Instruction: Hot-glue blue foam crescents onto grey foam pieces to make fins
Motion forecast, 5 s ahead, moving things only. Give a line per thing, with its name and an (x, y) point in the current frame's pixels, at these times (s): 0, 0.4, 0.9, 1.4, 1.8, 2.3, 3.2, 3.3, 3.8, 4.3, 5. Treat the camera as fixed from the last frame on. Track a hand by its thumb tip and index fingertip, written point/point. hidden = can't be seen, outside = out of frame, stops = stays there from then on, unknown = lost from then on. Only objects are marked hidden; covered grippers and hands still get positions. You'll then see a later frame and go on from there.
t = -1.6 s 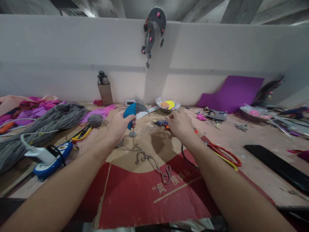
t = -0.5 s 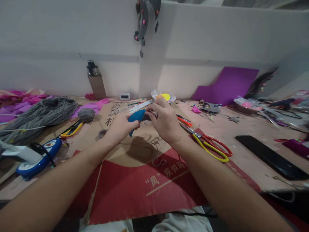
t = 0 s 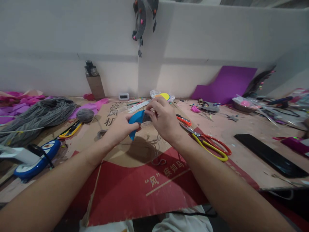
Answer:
right hand: (148, 110)/(147, 113) (149, 110)/(147, 113) (148, 110)/(147, 113) (150, 107)/(149, 112) (148, 108)/(149, 112) (148, 107)/(149, 112) (146, 114)/(148, 119) (146, 116)/(150, 120) (147, 111)/(151, 115) (148, 109)/(153, 112) (147, 112)/(151, 115)

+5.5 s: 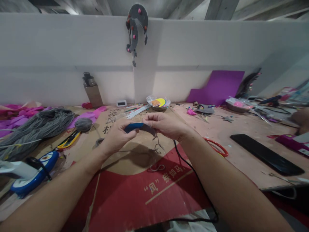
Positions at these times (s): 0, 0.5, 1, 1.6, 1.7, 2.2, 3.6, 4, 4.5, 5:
blue foam crescent partly wrapped in grey yarn: (140, 126) (134, 126) (137, 120) (139, 120) (138, 118) (133, 118) (110, 111) (112, 113) stops
blue hot glue gun: hidden hidden hidden hidden hidden hidden (157, 118) (150, 107) (138, 116) (138, 117)
long grey yarn strand: (157, 153) (156, 152) (154, 154) (154, 154) (154, 155) (153, 154) (136, 150) (141, 152) stops
left hand: (136, 130)/(139, 131) (137, 128)/(137, 127) (134, 121)/(134, 121) (140, 130)/(139, 131) (138, 125)/(138, 129) (137, 125)/(132, 127) (117, 116)/(111, 118) (119, 117)/(115, 119) stops
right hand: (142, 123)/(147, 127) (140, 126)/(145, 129) (139, 125)/(144, 127) (140, 125)/(144, 128) (141, 125)/(144, 128) (139, 125)/(140, 122) (160, 123)/(160, 123) (149, 115)/(149, 109) (139, 125)/(137, 115) (140, 127)/(138, 118)

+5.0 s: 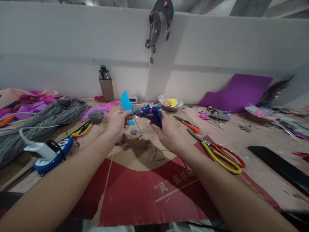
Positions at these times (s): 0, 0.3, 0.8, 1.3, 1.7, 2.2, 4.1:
blue foam crescent partly wrapped in grey yarn: (127, 106) (128, 106) (129, 106) (131, 106) (132, 106) (134, 107) (128, 103)
blue hot glue gun: (153, 113) (153, 114) (153, 113) (155, 111) (157, 111) (159, 108) hidden
left hand: (134, 111)/(129, 112) (134, 111)/(130, 112) (134, 111)/(130, 113) (136, 112)/(132, 115) (137, 112)/(133, 114) (139, 113)/(136, 115) (134, 109)/(129, 112)
right hand: (153, 124)/(152, 115) (153, 124)/(153, 116) (154, 123)/(153, 114) (156, 121)/(155, 112) (157, 121)/(156, 110) (159, 119)/(158, 107) unknown

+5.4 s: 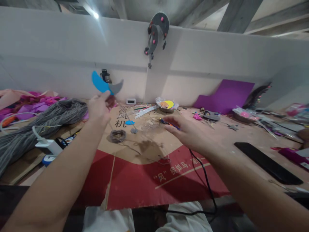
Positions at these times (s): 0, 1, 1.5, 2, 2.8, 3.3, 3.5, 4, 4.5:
blue foam crescent partly wrapped in grey yarn: (106, 87) (140, 108) (147, 111) stops
long grey yarn strand: (161, 159) (160, 151) (164, 151) (165, 149) (167, 149) (167, 148) (167, 147) (167, 147) (165, 144)
left hand: (108, 92)/(105, 94) (144, 113)/(140, 115) (149, 117)/(145, 120) (151, 118)/(147, 119) (153, 118)/(147, 119) (152, 122)/(149, 119) (152, 121)/(150, 118) (152, 121)/(150, 116) (152, 119)/(151, 114)
right hand: (163, 124)/(163, 122) (148, 113)/(147, 117) (152, 110)/(153, 113) (153, 109)/(155, 112) (154, 108)/(157, 111) (153, 108)/(156, 112) (153, 108)/(157, 112) (153, 108)/(157, 112) (156, 109)/(154, 107)

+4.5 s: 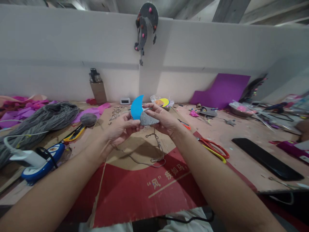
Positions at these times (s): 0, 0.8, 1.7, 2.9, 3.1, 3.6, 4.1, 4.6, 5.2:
blue foam crescent partly wrapped in grey yarn: (139, 114) (144, 112) (138, 121) (134, 131) (136, 129) (136, 121) (137, 120) (135, 119) (123, 112)
long grey yarn strand: (158, 148) (158, 149) (156, 158) (154, 160) stops
left hand: (142, 122)/(141, 116) (142, 116)/(143, 118) (138, 118)/(133, 122) (138, 119)/(135, 121) (137, 116)/(132, 122) (126, 108)/(133, 119) (135, 113)/(134, 116) (138, 117)/(137, 116) (127, 110)/(127, 110)
right hand: (146, 110)/(145, 109) (144, 111)/(144, 111) (139, 119)/(141, 123) (134, 127)/(136, 132) (136, 125)/(139, 129) (137, 120)/(142, 125) (138, 117)/(142, 123) (138, 116)/(139, 120) (136, 120)/(133, 123)

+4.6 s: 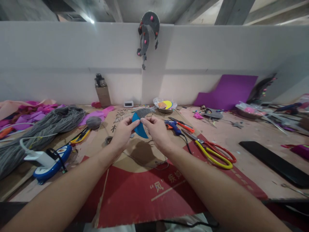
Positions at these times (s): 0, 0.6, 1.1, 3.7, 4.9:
blue foam crescent partly wrapped in grey yarn: (138, 121) (127, 115) (102, 105) (124, 112) (129, 116)
blue hot glue gun: (174, 126) (174, 126) hidden hidden (149, 121)
long grey yarn strand: (158, 163) (159, 163) (160, 141) (137, 163) (137, 163)
left hand: (141, 120)/(140, 119) (130, 113)/(130, 113) (103, 103)/(102, 102) (130, 118)/(126, 115) (133, 123)/(131, 120)
right hand: (141, 119)/(142, 122) (139, 122)/(136, 126) (158, 105)/(155, 111) unknown

